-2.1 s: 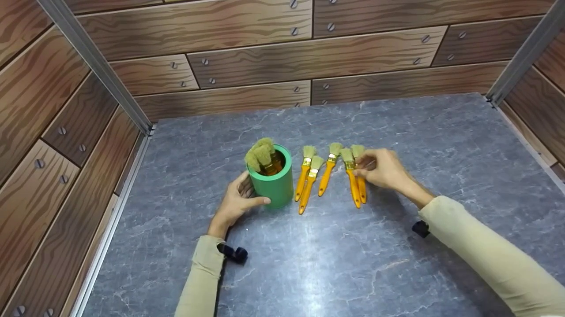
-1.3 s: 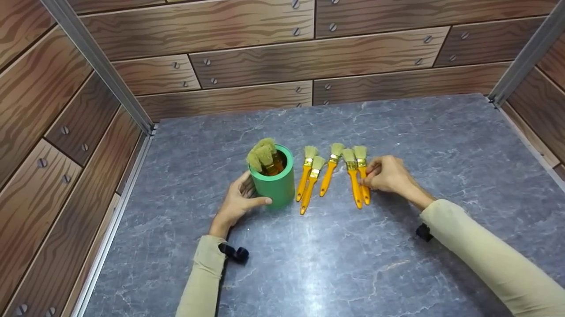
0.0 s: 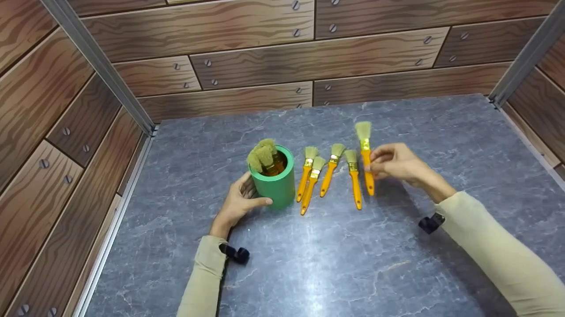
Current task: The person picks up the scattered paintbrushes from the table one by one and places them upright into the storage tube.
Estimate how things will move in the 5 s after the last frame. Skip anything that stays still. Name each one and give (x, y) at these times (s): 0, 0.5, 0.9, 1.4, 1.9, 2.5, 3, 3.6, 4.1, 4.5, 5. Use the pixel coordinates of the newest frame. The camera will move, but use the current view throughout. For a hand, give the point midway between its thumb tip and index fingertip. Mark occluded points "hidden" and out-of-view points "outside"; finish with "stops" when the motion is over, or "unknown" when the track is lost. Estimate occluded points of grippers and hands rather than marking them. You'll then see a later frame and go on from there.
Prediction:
orange-handled paintbrush: (367, 161) (355, 143) (338, 135) (313, 131) (288, 129) (270, 138) hidden hidden hidden hidden hidden
right hand: (373, 171) (360, 158) (343, 151) (319, 147) (296, 145) (281, 150) (283, 152) (307, 153) (328, 159) (342, 169) (356, 183)

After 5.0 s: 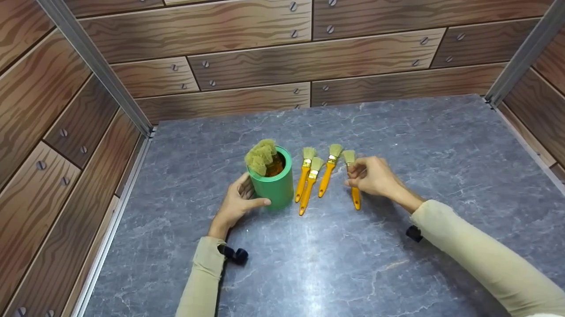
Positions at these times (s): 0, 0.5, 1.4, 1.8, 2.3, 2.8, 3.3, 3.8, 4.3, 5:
orange-handled paintbrush: (353, 180) (354, 180) (356, 178) (355, 177) (352, 160) (337, 146) (315, 137) (298, 130) (283, 127) (269, 144)
right hand: (354, 183) (359, 189) (362, 189) (361, 187) (357, 172) (343, 159) (322, 152) (305, 147) (292, 144) (279, 150)

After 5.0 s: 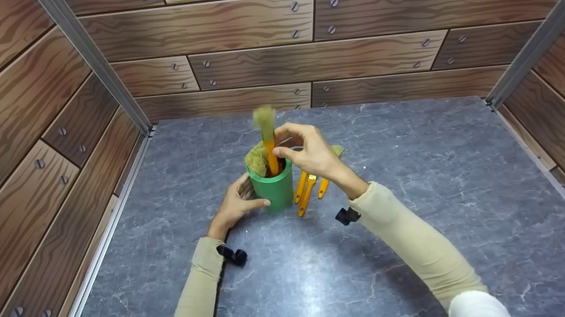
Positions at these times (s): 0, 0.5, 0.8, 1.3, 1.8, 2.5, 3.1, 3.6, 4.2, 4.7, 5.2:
orange-handled paintbrush: (324, 184) (324, 184) (324, 184) (324, 184) (324, 184) (324, 184) (332, 172) (334, 171) (334, 165) (330, 155) (329, 143)
right hand: (280, 151) (284, 152) (292, 153) (304, 155) (318, 160) (331, 176) (335, 179) (337, 181) (338, 176) (333, 166) (328, 157)

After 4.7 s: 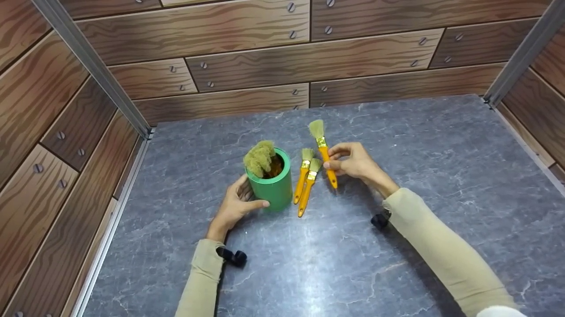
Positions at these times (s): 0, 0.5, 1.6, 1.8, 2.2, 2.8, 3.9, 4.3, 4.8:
orange-handled paintbrush: (325, 156) (320, 144) (293, 132) (289, 130) (278, 135) hidden hidden hidden hidden
right hand: (332, 166) (327, 157) (303, 147) (299, 146) (287, 148) (284, 152) (310, 180) (314, 194) (320, 195)

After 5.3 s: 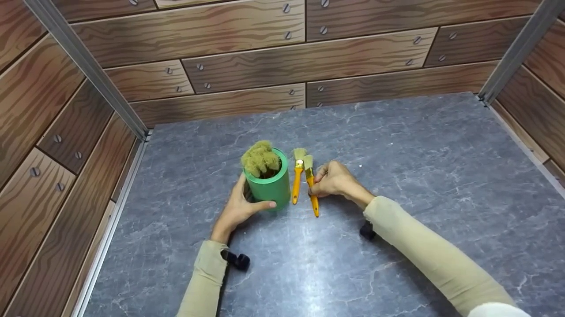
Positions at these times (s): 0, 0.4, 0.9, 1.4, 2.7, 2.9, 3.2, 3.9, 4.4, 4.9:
orange-handled paintbrush: (313, 187) (313, 183) (312, 162) (303, 148) hidden hidden hidden hidden hidden hidden
right hand: (321, 193) (321, 189) (319, 171) (310, 159) (272, 161) (274, 160) (282, 158) (299, 159) (305, 172) (305, 183)

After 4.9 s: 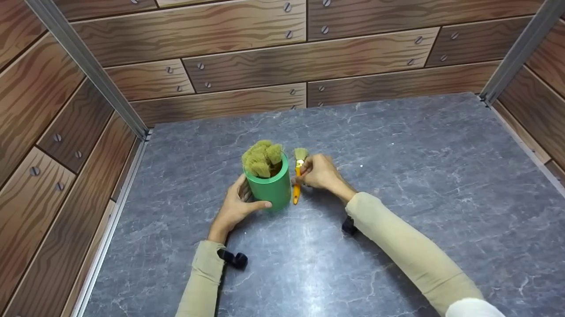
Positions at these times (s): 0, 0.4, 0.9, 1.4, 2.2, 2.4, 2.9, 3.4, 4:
orange-handled paintbrush: (298, 176) (299, 176) (300, 176) (300, 176) (301, 160) (301, 153) (296, 140) (289, 136) (277, 137)
right hand: (305, 183) (305, 184) (306, 185) (308, 185) (308, 170) (309, 164) (304, 153) (296, 151) (285, 151)

